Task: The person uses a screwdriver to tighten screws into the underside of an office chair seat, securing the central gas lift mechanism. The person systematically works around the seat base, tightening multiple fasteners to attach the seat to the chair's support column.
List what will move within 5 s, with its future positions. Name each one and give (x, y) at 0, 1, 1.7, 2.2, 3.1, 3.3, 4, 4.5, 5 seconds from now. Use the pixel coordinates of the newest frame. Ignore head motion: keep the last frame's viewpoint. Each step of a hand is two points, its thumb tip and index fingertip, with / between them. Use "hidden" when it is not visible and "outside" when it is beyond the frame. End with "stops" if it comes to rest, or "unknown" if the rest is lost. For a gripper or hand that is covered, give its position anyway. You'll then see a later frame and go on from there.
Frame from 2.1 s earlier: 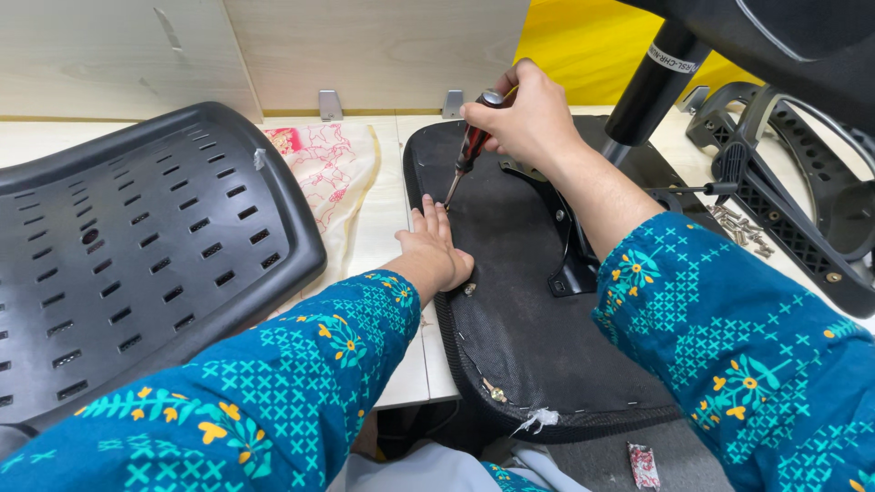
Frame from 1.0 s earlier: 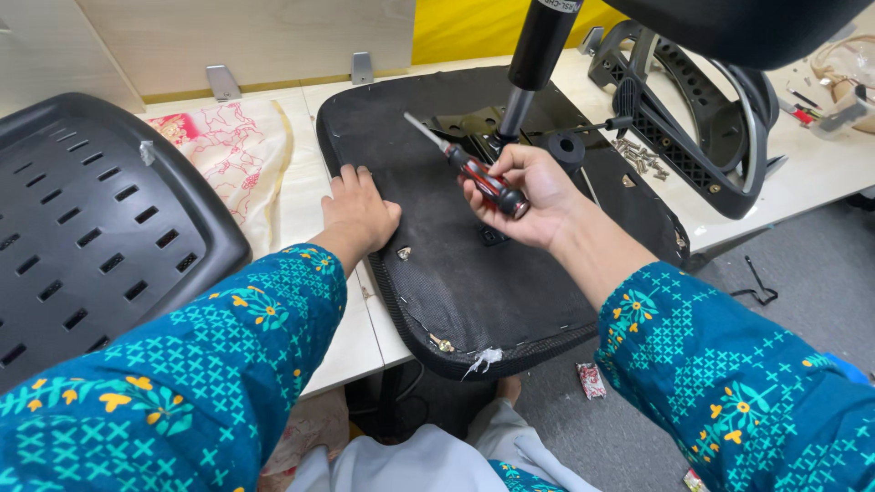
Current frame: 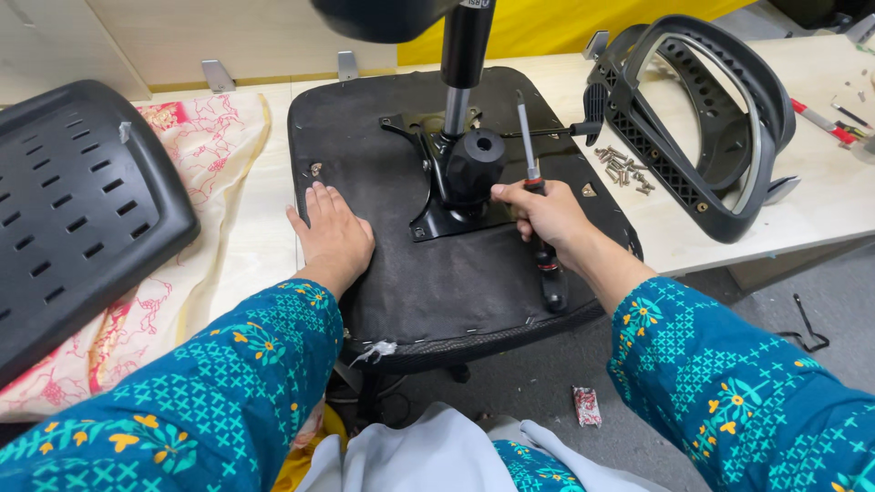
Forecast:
red and black handled screwdriver: (539, 213) (625, 195) (633, 185) (641, 179) (416, 201) (418, 200) (414, 203) stops
left hand: (356, 220)/(326, 188) (364, 218)/(323, 197) (364, 222)/(325, 202) (365, 222)/(327, 203) (414, 246)/(382, 216) (415, 244)/(384, 217) (406, 236)/(391, 214) stops
right hand: (498, 191)/(500, 202) (608, 202)/(616, 197) (620, 196)/(632, 185) (628, 184)/(636, 183) (410, 220)/(411, 215) (408, 220)/(409, 217) (404, 222)/(404, 223) (397, 221)/(404, 222) (399, 222)/(410, 229)

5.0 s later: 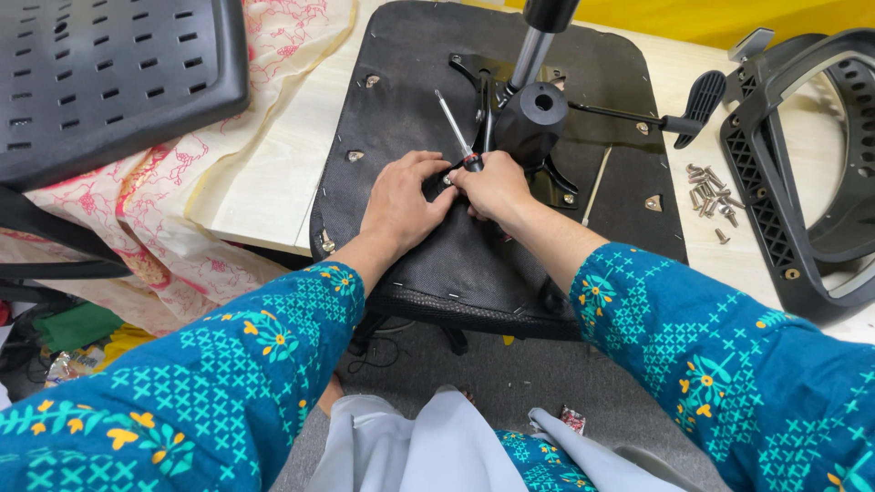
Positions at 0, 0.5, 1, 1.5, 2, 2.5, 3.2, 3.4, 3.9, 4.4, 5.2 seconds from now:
red and black handled screwdriver: (470, 160) (467, 167) (469, 125) (483, 116) (487, 111) (476, 113) (472, 106) (467, 98) (465, 99) (465, 103) (455, 95)
left hand: (452, 190)/(446, 163) (447, 185)/(440, 170) (457, 182)/(440, 174) (453, 179)/(433, 175) (448, 179)/(436, 175) (452, 183)/(439, 178) (450, 182)/(441, 177) (452, 182)/(441, 178) (453, 180)/(434, 176) stops
right hand: (452, 173)/(461, 185) (455, 182)/(472, 163) (466, 134)/(469, 85) (478, 96)/(483, 51) (486, 93)/(486, 55) (475, 86)/(482, 45) (472, 53)/(468, 5) (453, 45)/(451, 37) (449, 42)/(432, 13) (448, 52)/outside (439, 41)/outside

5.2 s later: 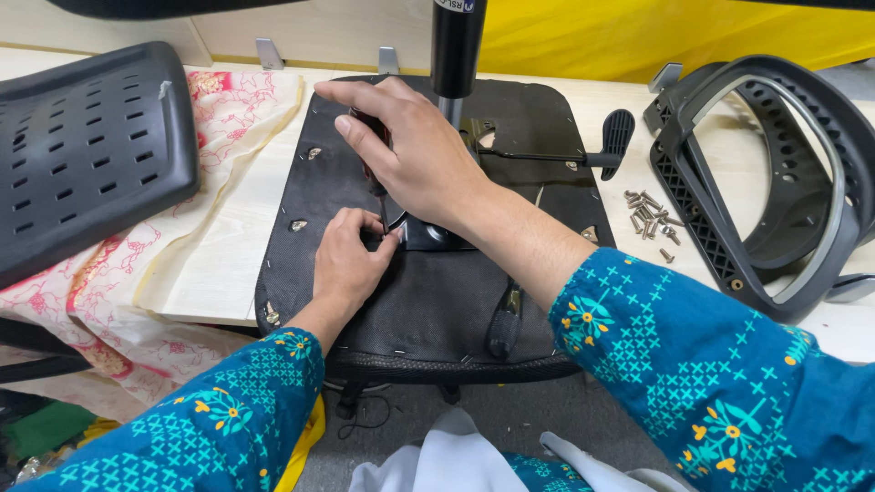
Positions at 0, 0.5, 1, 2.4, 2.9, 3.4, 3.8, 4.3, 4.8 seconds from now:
left hand: (397, 233)/(377, 235) (397, 235)/(373, 236) (394, 236)/(376, 226) (391, 232)/(373, 224) (391, 233)/(372, 229) (388, 238)/(369, 229) (375, 238)/(369, 225) (371, 233)/(356, 205) (372, 232)/(356, 204)
right hand: (347, 124)/(324, 89) (363, 121)/(352, 92) (369, 119)/(351, 85) (354, 130)/(336, 84) (376, 120)/(357, 80) (357, 119)/(347, 82) (366, 117)/(370, 105) (386, 103)/(366, 89) (376, 103)/(360, 89)

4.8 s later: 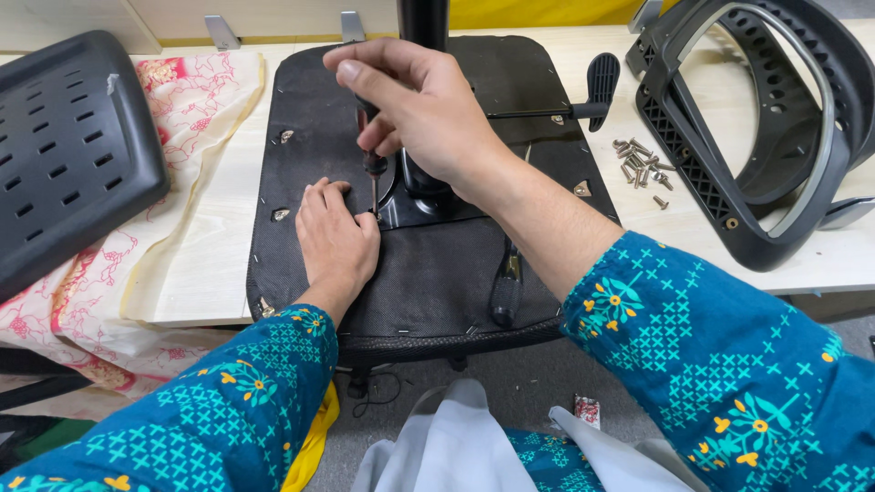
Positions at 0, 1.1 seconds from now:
right hand: (355, 73)/(335, 59) (335, 100)/(359, 83)

